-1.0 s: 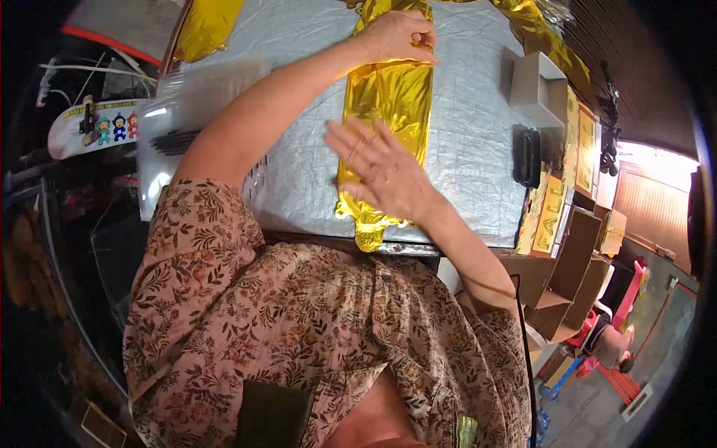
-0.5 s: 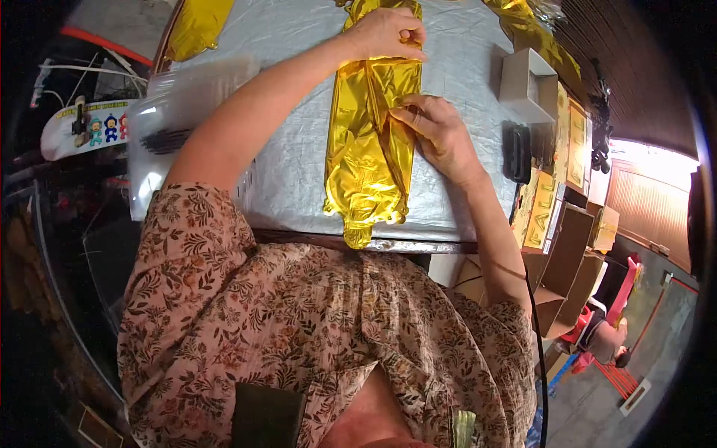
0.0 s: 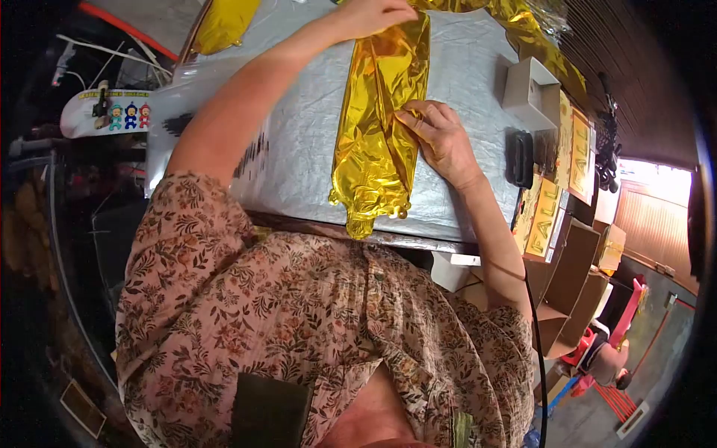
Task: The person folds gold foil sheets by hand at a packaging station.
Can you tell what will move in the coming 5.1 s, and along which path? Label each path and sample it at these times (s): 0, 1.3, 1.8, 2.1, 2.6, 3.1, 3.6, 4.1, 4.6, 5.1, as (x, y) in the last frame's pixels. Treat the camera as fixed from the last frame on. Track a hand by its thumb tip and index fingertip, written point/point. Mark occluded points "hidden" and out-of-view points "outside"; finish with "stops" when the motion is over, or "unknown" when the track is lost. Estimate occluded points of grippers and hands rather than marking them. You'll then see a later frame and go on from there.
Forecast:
gold foil balloon sheet: (381, 103) (376, 123) (382, 110) (383, 109) (383, 110) (386, 114) (378, 69) (395, 51) (389, 49) (387, 62)
left hand: (415, 25)/(408, 20) (413, 72)/(428, 62) (415, 73)/(429, 64) (415, 72)/(430, 64) (335, 93)/(361, 80) (356, 117)/(401, 104) (360, 86)/(370, 73) (381, 66)/(372, 61) (353, 86)/(345, 83) (349, 96)/(335, 96)
right hand: (412, 133)/(401, 114) (362, 142)/(355, 97) (428, 137)/(411, 122) (431, 112)/(417, 100) (433, 114)/(417, 102) (434, 117)/(417, 104) (432, 110)/(421, 92) (419, 98)/(423, 93) (416, 99)/(422, 97) (417, 102)/(422, 104)

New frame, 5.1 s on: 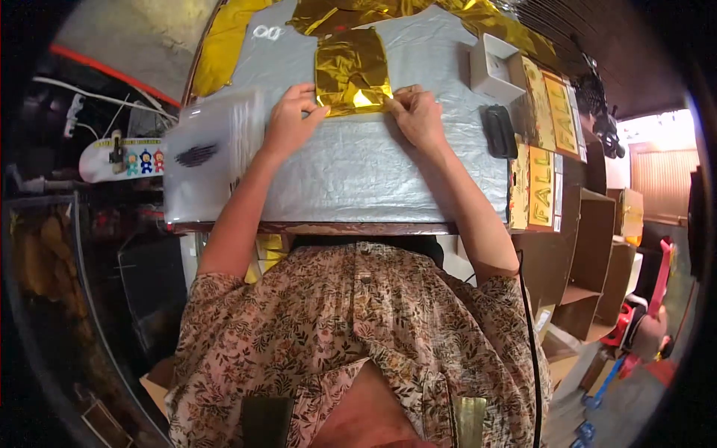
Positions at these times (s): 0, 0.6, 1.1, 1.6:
left hand: (325, 110)/(315, 113) (324, 117)/(316, 117) (387, 69)/(388, 63) (389, 73)/(374, 62)

